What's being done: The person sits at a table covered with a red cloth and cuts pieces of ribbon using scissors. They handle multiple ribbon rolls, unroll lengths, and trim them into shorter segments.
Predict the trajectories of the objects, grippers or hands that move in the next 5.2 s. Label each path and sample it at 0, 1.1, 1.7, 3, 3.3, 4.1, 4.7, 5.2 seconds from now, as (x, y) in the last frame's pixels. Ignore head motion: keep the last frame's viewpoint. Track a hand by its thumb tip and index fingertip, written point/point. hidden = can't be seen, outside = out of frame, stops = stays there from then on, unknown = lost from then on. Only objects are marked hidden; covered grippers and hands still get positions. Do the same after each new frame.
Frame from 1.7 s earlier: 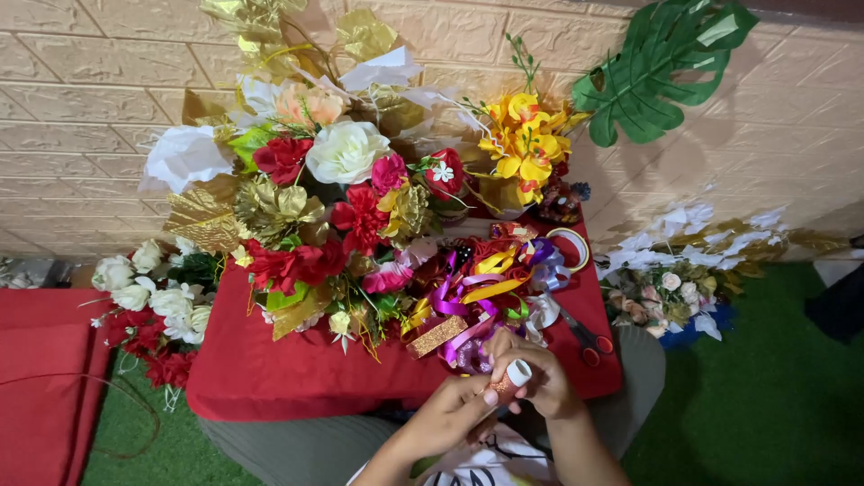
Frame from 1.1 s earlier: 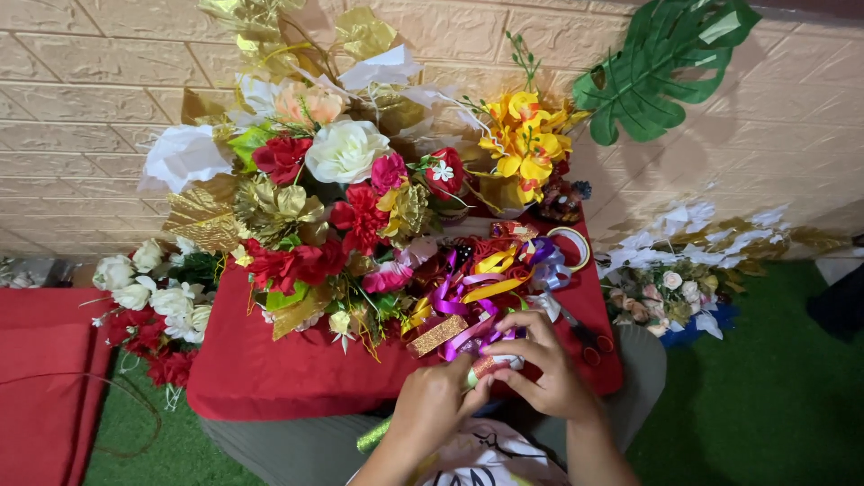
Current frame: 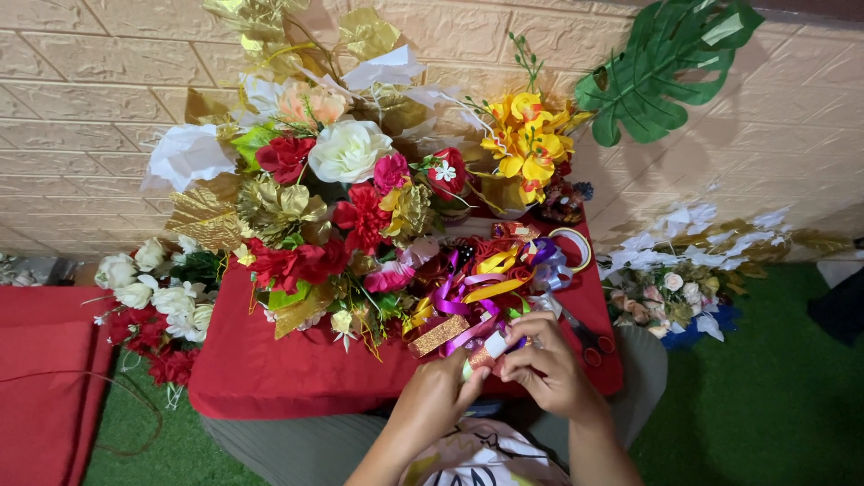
white tube with green glitter wrap: (466, 371) (455, 367) (464, 369) (436, 386) (433, 389) (439, 384) (404, 387) (401, 386)
copper glitter ribbon strip: (482, 359) (485, 354) (491, 358) (483, 355) (480, 350) (456, 345) (440, 341) (438, 341)
left hand: (486, 371)/(469, 376) (472, 357)/(474, 369) (482, 364)/(480, 375) (488, 367)/(470, 361) (483, 363)/(465, 347) (487, 360)/(476, 343) (439, 366)/(427, 346) (435, 365)/(423, 344)
right hand: (502, 376)/(504, 372) (508, 368)/(511, 369) (510, 374)/(509, 372) (478, 341)/(480, 342) (478, 337)/(481, 339) (483, 334)/(486, 298) (571, 318)/(569, 303) (590, 293)/(591, 297)

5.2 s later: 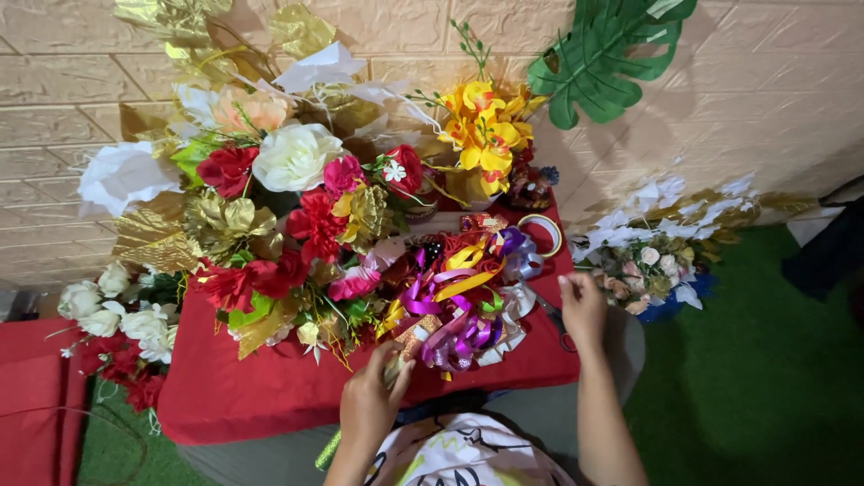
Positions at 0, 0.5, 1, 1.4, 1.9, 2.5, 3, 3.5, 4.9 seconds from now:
white tube with green glitter wrap: (378, 393) (385, 388) (414, 386) (436, 416) (426, 426) (421, 424) (421, 417) (415, 419) (410, 404)
copper glitter ribbon strip: (412, 343) (422, 354) (429, 375) (459, 411) (431, 429) (456, 423) (461, 417) (443, 416) (428, 391)
yellow tape roll: (539, 236) (547, 234) (538, 274) (463, 353) (492, 416) (415, 368) (411, 368) (410, 370) (413, 361)
left hand: (411, 367)/(397, 348) (420, 371)/(408, 353) (430, 390)/(422, 369) (466, 428)/(453, 400) (434, 440)/(428, 409) (460, 433)/(441, 425) (457, 419)/(447, 414) (447, 423)/(432, 421) (432, 405)/(420, 390)
right hand: (563, 278)/(564, 282) (562, 238)/(565, 236) (540, 250)/(555, 246) (449, 346)/(456, 315) (474, 380)/(457, 376) (446, 326)/(438, 321) (426, 338)/(416, 331) (426, 341)/(425, 342) (431, 338)/(430, 340)

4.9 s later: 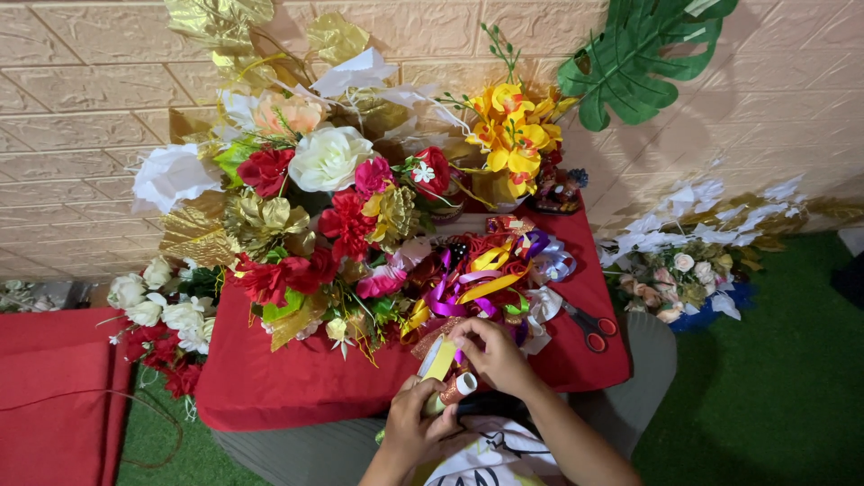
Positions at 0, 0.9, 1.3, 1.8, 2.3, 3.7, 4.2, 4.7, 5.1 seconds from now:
right hand: (454, 339)/(453, 341) (459, 333)/(453, 330) (459, 334)/(454, 326) (459, 342)/(452, 328) (454, 344)/(453, 338) (475, 322)/(474, 294) (605, 330)/(605, 318) (605, 345)/(598, 323) (600, 362)/(599, 340)

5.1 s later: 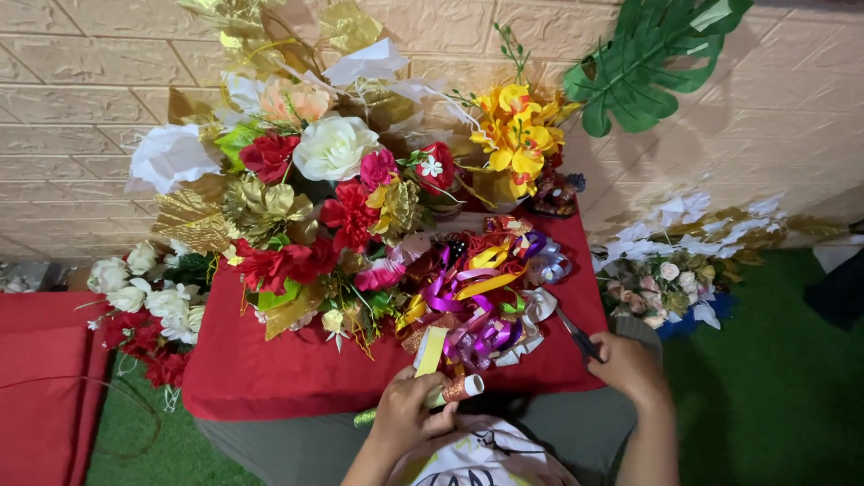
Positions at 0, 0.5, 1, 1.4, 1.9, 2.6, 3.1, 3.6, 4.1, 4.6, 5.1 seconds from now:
scissors with red and black handles: (579, 337) (577, 337) (654, 367) (548, 374) (526, 353) (497, 348) stops
right hand: (589, 363)/(589, 342) (596, 371)/(587, 344) (654, 388)/(660, 374) (567, 404)/(543, 376) (548, 378)/(523, 347) (521, 368)/(499, 358) (508, 360)/(490, 351) stops

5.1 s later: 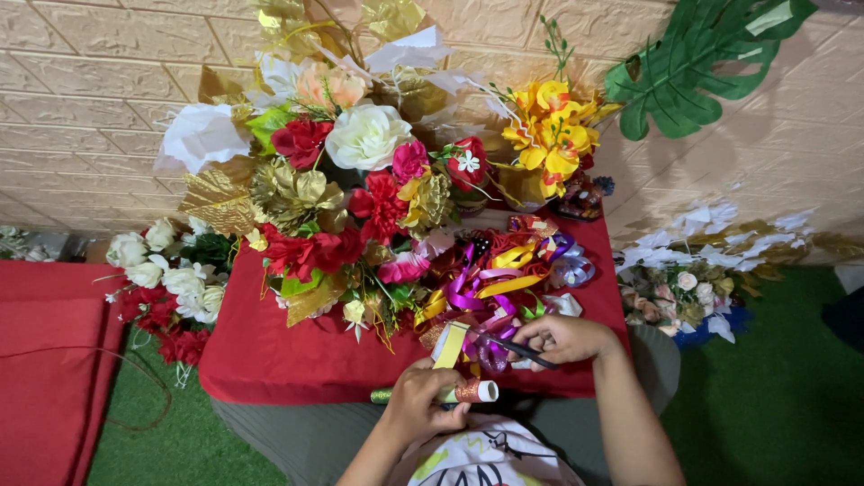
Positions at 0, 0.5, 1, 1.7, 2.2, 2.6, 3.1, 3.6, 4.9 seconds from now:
white tube with green glitter wrap: (439, 393) (439, 393) (439, 394) (439, 394) (438, 393) (439, 394) (439, 392) (439, 389) (431, 349)
copper glitter ribbon strip: (467, 392) (468, 392) (468, 392) (468, 391) (466, 392) (467, 393) (464, 389) (464, 386) (444, 333)
yellow tape roll: (450, 346) (449, 344) (449, 345) (449, 345) (448, 344) (448, 347) (450, 345) (454, 344) (431, 333)
scissors with red and black handles: (513, 347) (514, 345) (514, 346) (514, 345) (513, 346) (511, 340) (567, 319) (619, 334) hidden
small piece of yellow tape: hidden hidden hidden hidden hidden hidden (531, 285) (589, 300) (594, 299)
left hand: (470, 401)/(462, 384) (469, 401)/(460, 382) (469, 401)/(461, 382) (470, 402)/(461, 384) (469, 402)/(461, 383) (469, 403)/(461, 384) (468, 401)/(460, 381) (468, 398)/(458, 379) (448, 344)/(438, 329)
right hand: (530, 366)/(509, 354) (530, 364)/(506, 351) (532, 363)/(507, 351) (532, 362)/(507, 354) (529, 363)/(507, 355) (524, 357)/(504, 349) (581, 350)/(575, 311) (620, 360)/(627, 337) (599, 301)/(598, 303)

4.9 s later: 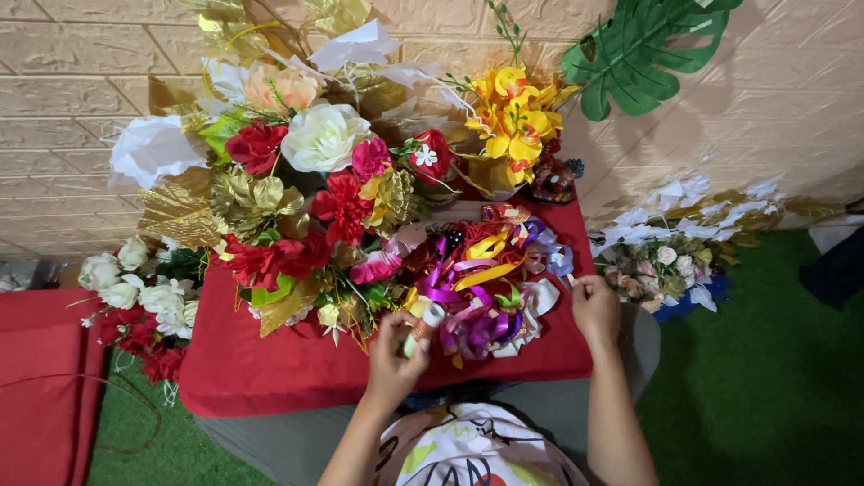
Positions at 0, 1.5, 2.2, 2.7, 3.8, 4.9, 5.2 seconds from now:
white tube with green glitter wrap: (410, 346) (378, 338) (398, 338) (464, 361) (476, 369) (446, 363) (458, 368)
copper glitter ribbon strip: (423, 328) (370, 296) (406, 315) (477, 343) (541, 280) (516, 302) (510, 307)
small piece of yellow tape: (572, 281) (569, 276) (592, 275) (529, 286) (599, 251) (566, 279) (565, 272)
left hand: (427, 340)/(417, 325) (372, 310)/(358, 298) (410, 328)/(397, 312) (478, 359)/(469, 343) (487, 374)/(479, 344) (463, 368)/(451, 332) (474, 378)/(470, 349)
right hand: (578, 282)/(577, 284) (567, 289)/(573, 281) (567, 298)/(590, 282) (485, 355)/(528, 292) (549, 287)/(598, 260) (508, 316)/(563, 286) (515, 311)/(564, 277)

